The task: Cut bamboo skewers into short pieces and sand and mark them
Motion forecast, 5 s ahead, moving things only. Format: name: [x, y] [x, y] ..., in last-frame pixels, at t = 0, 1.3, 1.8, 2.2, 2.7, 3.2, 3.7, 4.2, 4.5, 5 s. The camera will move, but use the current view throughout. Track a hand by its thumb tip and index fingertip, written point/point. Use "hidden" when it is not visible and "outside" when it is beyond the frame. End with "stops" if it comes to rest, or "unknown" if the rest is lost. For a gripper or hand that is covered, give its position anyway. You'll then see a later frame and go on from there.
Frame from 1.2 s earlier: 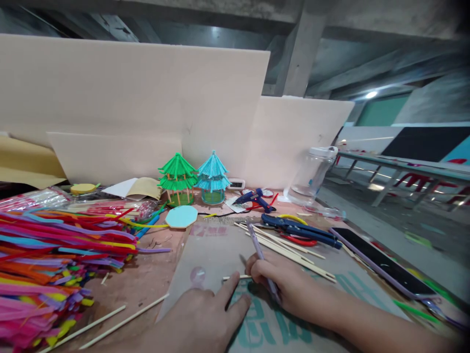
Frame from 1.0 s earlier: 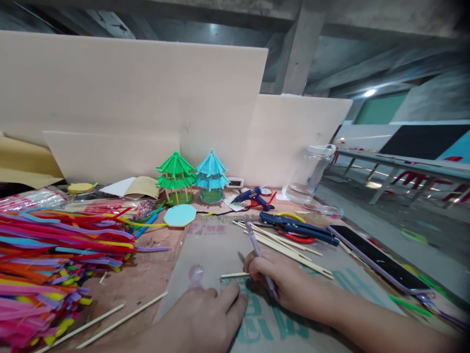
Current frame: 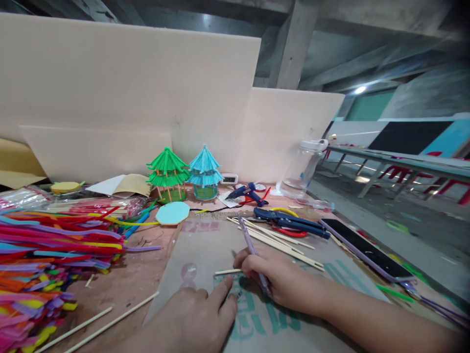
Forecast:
purple pen: [255, 257] [252, 256] [253, 260] [258, 260] [258, 257] [258, 258] [258, 259] [257, 258] [272, 257] [274, 245]
left hand: [220, 314]/[234, 298] [214, 331]/[234, 304] [221, 313]/[229, 296] [218, 311]/[231, 293] [212, 328]/[231, 300] [208, 323]/[231, 300] [219, 331]/[235, 296] [208, 335]/[229, 305] [198, 337]/[231, 302] [180, 343]/[228, 304]
right hand: [255, 279]/[248, 283] [247, 282]/[248, 289] [250, 283]/[248, 289] [251, 280]/[254, 290] [250, 280]/[253, 288] [251, 279]/[253, 287] [250, 279]/[251, 287] [247, 278]/[245, 287] [255, 263]/[241, 254] [273, 224]/[265, 236]

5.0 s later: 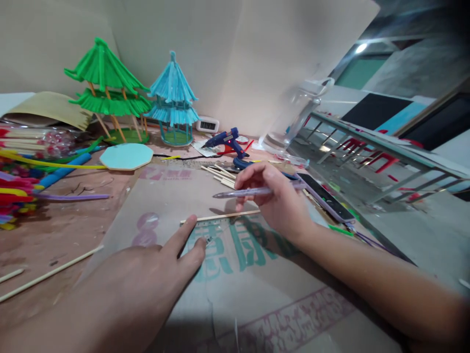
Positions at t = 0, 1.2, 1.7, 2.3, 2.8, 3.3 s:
purple pen: [257, 191] [292, 206] [282, 219] [250, 234] stops
right hand: [261, 166]/[247, 182] [239, 197]/[248, 206] [230, 210]/[225, 209] [222, 219]/[218, 226] stops

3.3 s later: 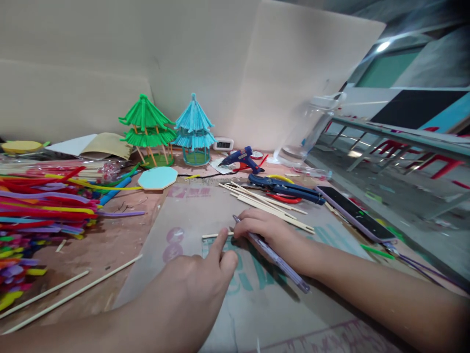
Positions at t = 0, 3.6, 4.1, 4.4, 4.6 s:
purple pen: [270, 253] [291, 223] [293, 209] [320, 208] [318, 200]
bamboo skewer: [235, 232] [241, 233] [240, 233] [236, 221] [201, 189]
right hand: [240, 236]/[236, 242] [246, 221]/[262, 229] [247, 212]/[260, 219] [264, 192]/[268, 200] [272, 182]/[268, 191]

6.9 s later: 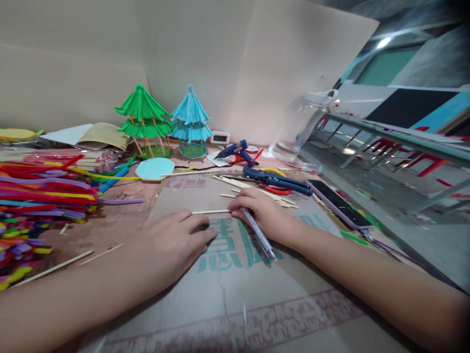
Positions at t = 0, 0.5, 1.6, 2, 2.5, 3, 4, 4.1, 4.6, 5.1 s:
purple pen: [257, 231] [254, 229] [261, 222] [264, 220] [259, 225] [257, 232] [252, 237] stops
bamboo skewer: [220, 211] [219, 212] [217, 194] [222, 192] [223, 209] [223, 215] [221, 217] stops
left hand: [202, 241]/[215, 237] [204, 215]/[203, 214] [212, 209]/[214, 215] [184, 187]/[173, 192] [192, 240]/[211, 236] [176, 266]/[210, 238] [185, 254]/[205, 237] stops
right hand: [232, 213]/[230, 213] [229, 211]/[229, 209] [237, 198]/[234, 200] [239, 196]/[237, 198] [234, 207]/[236, 209] [231, 214]/[225, 215] [226, 218]/[218, 219] stops

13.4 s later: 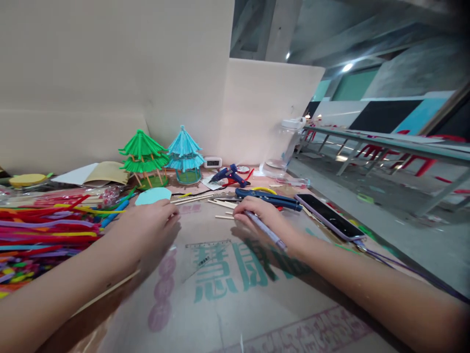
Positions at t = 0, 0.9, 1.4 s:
purple pen: [263, 227] [247, 248] [249, 249]
bamboo skewer: [241, 219] [218, 237] [217, 238]
left hand: [175, 220]/[172, 225] [199, 268]/[214, 266] [183, 283]/[208, 262]
right hand: [237, 214]/[235, 219] [222, 236]/[220, 237] [224, 237]/[218, 239]

